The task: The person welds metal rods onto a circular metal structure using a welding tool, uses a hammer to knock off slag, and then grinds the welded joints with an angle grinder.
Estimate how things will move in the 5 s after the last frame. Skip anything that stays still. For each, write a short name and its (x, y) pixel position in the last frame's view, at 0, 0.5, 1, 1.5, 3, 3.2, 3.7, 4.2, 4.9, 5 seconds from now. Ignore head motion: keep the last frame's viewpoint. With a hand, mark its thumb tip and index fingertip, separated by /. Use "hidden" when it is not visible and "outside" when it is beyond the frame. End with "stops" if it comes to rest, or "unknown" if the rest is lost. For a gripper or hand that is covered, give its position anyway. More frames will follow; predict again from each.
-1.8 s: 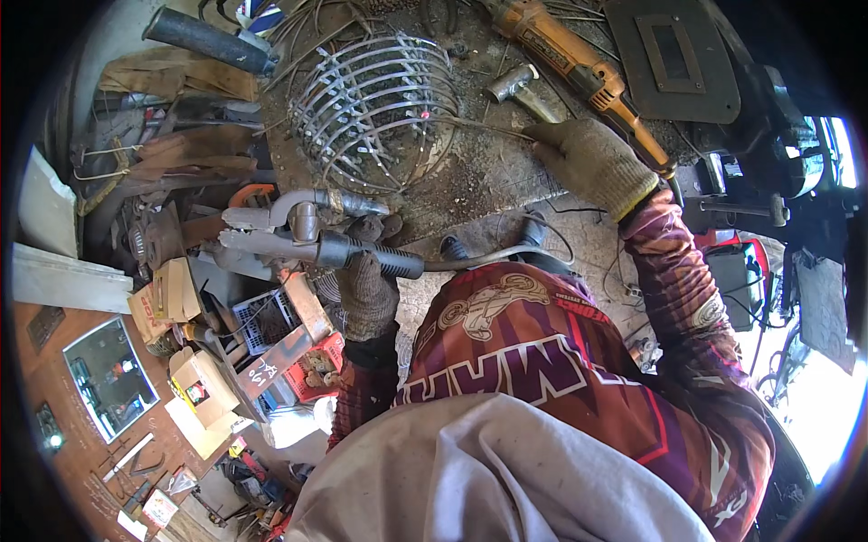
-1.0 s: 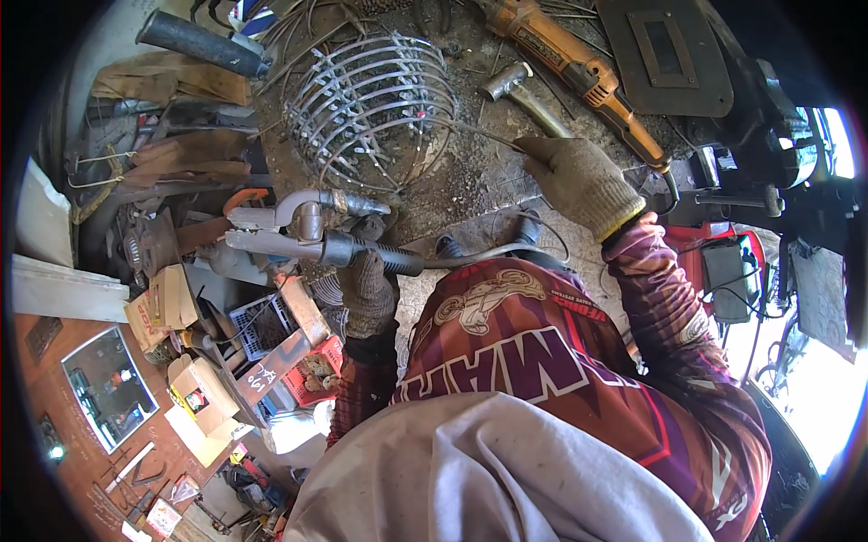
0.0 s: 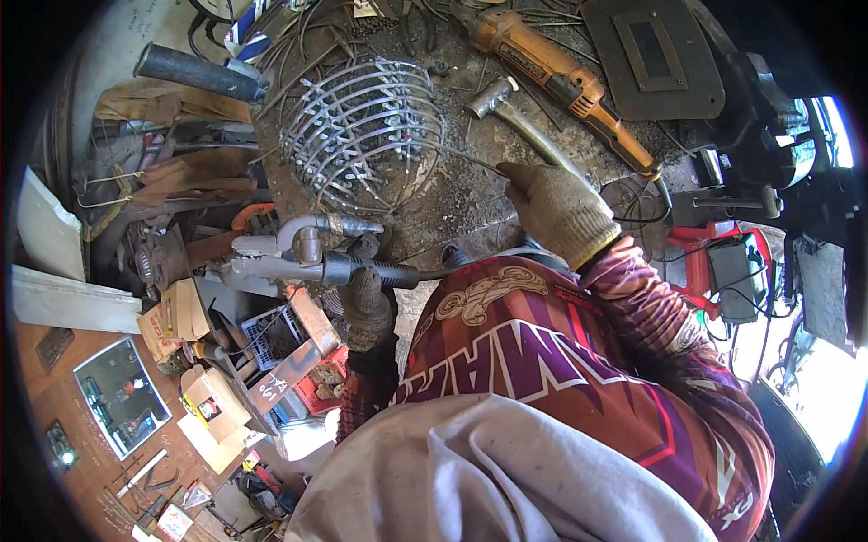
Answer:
welding electrode holder with electrode: (306, 266) (298, 284) (306, 294) (314, 292) (311, 308) (315, 304) (325, 309) (331, 314) (332, 308) (328, 305)
thin metal rod: (458, 153) (516, 155) (491, 195) (480, 176) (497, 198) (492, 206) (492, 201) (491, 210) (487, 212) (480, 219)
left hand: (366, 271)/(353, 237) (363, 293)/(357, 254) (372, 298)/(365, 266) (376, 296)/(370, 264) (374, 306)/(372, 270) (380, 308)/(374, 269) (390, 309)/(382, 275) (403, 314)/(386, 278) (396, 315)/(384, 274) (396, 314)/(371, 271)
right hand: (513, 187)/(509, 170) (586, 194)/(569, 178) (561, 231)/(539, 208) (540, 208)/(521, 187) (571, 221)/(552, 202) (567, 233)/(547, 212) (567, 241)/(545, 214) (565, 246)/(541, 219) (558, 258)/(544, 227) (551, 265)/(538, 230)

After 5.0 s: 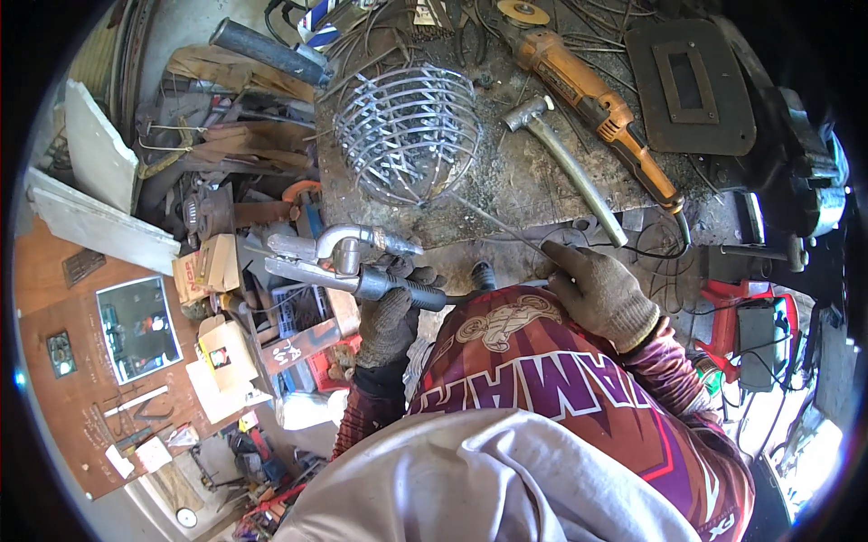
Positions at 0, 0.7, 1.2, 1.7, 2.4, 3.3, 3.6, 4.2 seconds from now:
welding electrode holder with electrode: (346, 274) (298, 264) (314, 259) (294, 282) (287, 194) (380, 164) (351, 169) (363, 169)
thin metal rod: (499, 224) (433, 252) (346, 207) (306, 218) (380, 209) (391, 189) (379, 200) (387, 207)
left hand: (404, 295)/(392, 253) (338, 292)/(344, 294) (365, 305)/(369, 276) (345, 324)/(341, 290) (312, 232)/(325, 209) (373, 203)/(389, 195) (344, 201)/(369, 192) (346, 193)/(374, 190)
right hand: (559, 279)/(554, 243) (455, 323)/(469, 296) (348, 325)/(382, 267) (318, 335)/(342, 279) (388, 304)/(401, 271) (387, 258)/(413, 233) (372, 257)/(399, 230) (381, 272)/(402, 244)

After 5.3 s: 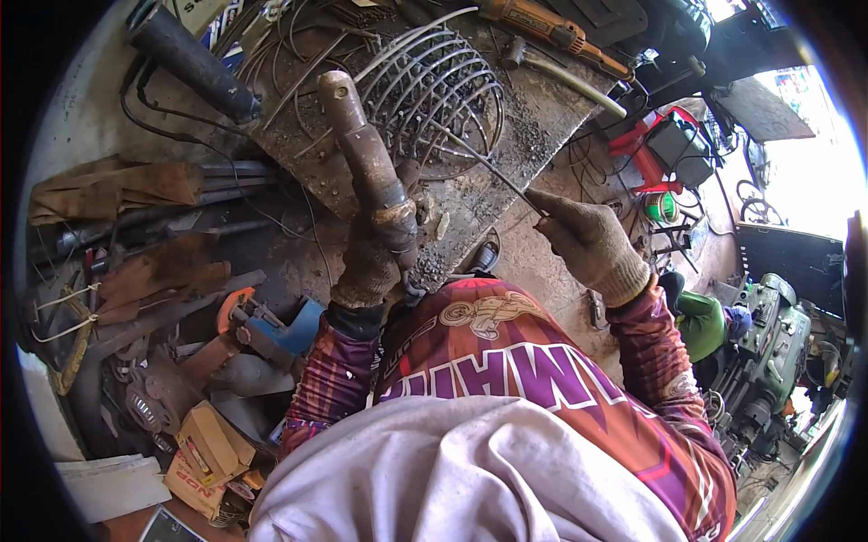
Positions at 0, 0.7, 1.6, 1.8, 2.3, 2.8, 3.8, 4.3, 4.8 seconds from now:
welding electrode holder with electrode: (376, 178) (398, 169) (386, 165) (344, 178) (302, 229) (299, 234) (255, 285) (253, 269) (245, 210)
thin metal rod: (486, 163) (482, 167) (474, 172) (475, 171) (473, 169) (479, 174) (357, 268) (352, 251) (324, 225)
metal-handled hammer: (562, 76) (562, 76) (562, 76) (562, 76) (562, 76) (562, 76) (555, 70) (563, 84) (431, 235)
left hand: (392, 218)/(405, 211) (402, 224)/(411, 202) (400, 215)/(406, 187) (382, 219)/(390, 194) (349, 243)/(363, 213) (345, 241)/(359, 216) (313, 274)/(329, 253) (347, 271)/(327, 236) (318, 244)/(315, 208)
right hand: (546, 227)/(529, 195) (538, 236)/(520, 199) (518, 246)/(508, 214) (517, 243)/(511, 212) (510, 242)/(505, 212) (519, 250)/(514, 216) (557, 89)/(579, 58) (570, 107)/(587, 110) (427, 283)/(443, 238)

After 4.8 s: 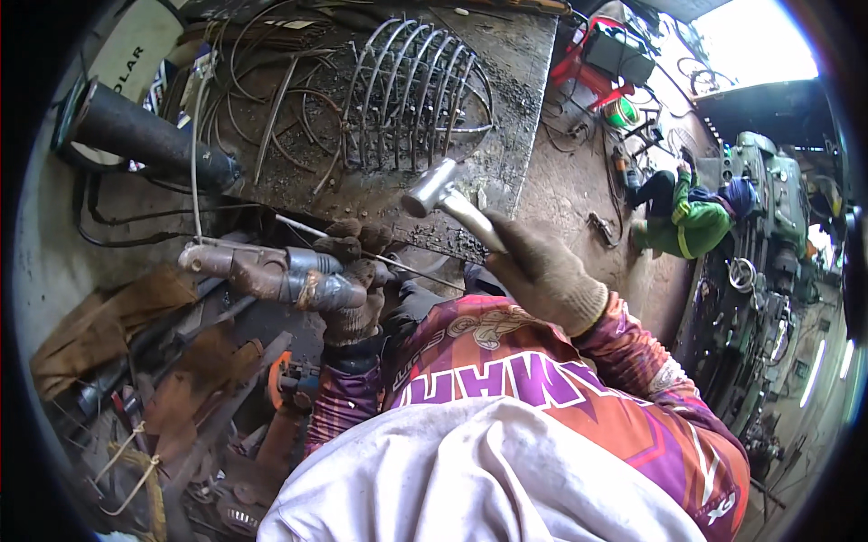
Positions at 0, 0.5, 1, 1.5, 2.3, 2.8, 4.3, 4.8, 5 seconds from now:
welding electrode holder with electrode: (275, 274) (254, 291) (239, 292) (237, 286) (239, 286) (237, 285) (414, 359) (361, 287) (355, 337)
thin metal rod: (366, 252) (342, 274) (328, 272) (326, 268) (329, 266) (327, 265) (494, 249) (430, 211) (495, 120)
metal-handled hammer: (471, 218) (428, 239) (433, 240) (434, 245) (455, 226) (450, 225) (530, 62) stops
left hand: (369, 272)/(348, 240) (339, 281)/(321, 255) (325, 275)/(314, 255) (340, 287)/(317, 246) (343, 286)/(317, 251) (341, 294)/(313, 260) (498, 275)/(495, 264) (471, 264)/(469, 251) (434, 302)/(431, 285)
right hand: (492, 262)/(487, 215) (460, 280)/(453, 226) (467, 283)/(458, 231) (469, 288)/(458, 236) (477, 273)/(476, 222) (474, 274)/(469, 222) (548, 158)/(531, 111) (530, 234)/(516, 219) (581, 172)/(568, 148)

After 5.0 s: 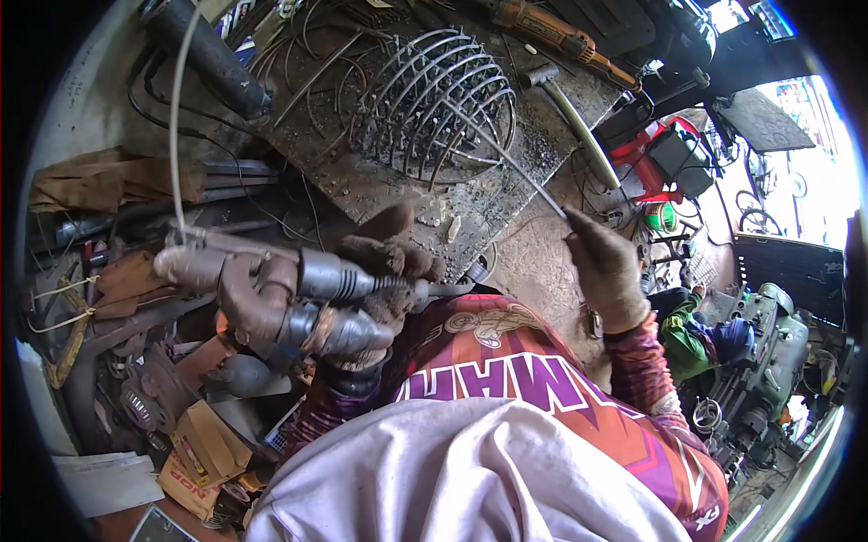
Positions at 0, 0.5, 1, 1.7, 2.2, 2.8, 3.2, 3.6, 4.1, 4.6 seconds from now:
welding electrode holder with electrode: (275, 287) (311, 316) (309, 355) (290, 335) (298, 326) (321, 332) (339, 321) (335, 312) (332, 312) (335, 303)
thin metal rod: (506, 159) (526, 151) (509, 149) (505, 162) (502, 171) (502, 161) stops
left hand: (355, 292)/(362, 277) (329, 332)/(335, 312) (314, 361)/(318, 334) (266, 351)/(271, 318) (256, 333)/(262, 295) (335, 332)/(331, 312) (361, 337)/(348, 321) (357, 335)/(340, 318) (351, 336)/(337, 322) (343, 331)/(343, 315)
right hand: (568, 242)/(566, 213) (618, 219)/(605, 185) (596, 209)/(576, 178) (592, 226)/(570, 189) (576, 232)/(560, 198) (581, 221)/(563, 186) stops

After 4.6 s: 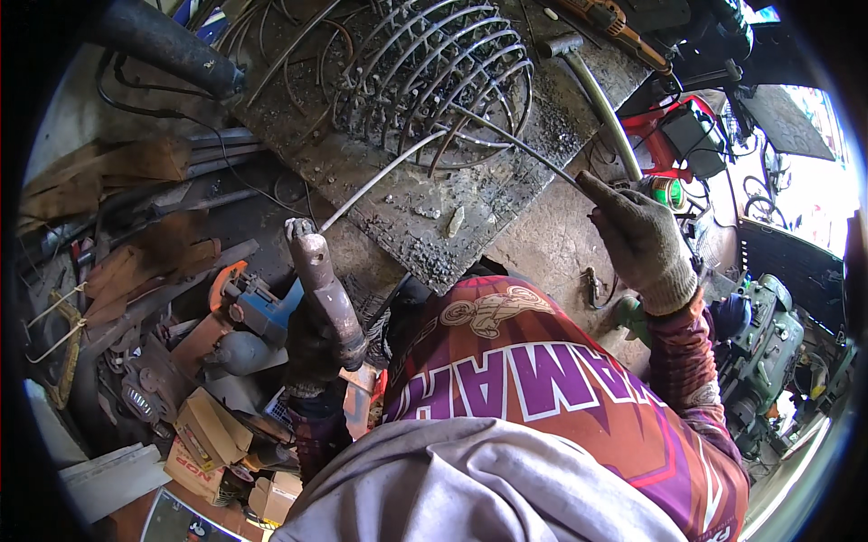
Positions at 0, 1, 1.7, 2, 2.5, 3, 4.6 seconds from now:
welding electrode holder with electrode: (327, 294) (315, 295) (323, 282) (327, 280) (331, 278) (332, 278) (339, 277)
left hand: (337, 326)/(336, 304) (342, 313)/(332, 289) (339, 316)/(336, 302) (336, 306)/(341, 289) (330, 303)/(336, 287) (328, 298)/(337, 285) (317, 293)/(330, 283)

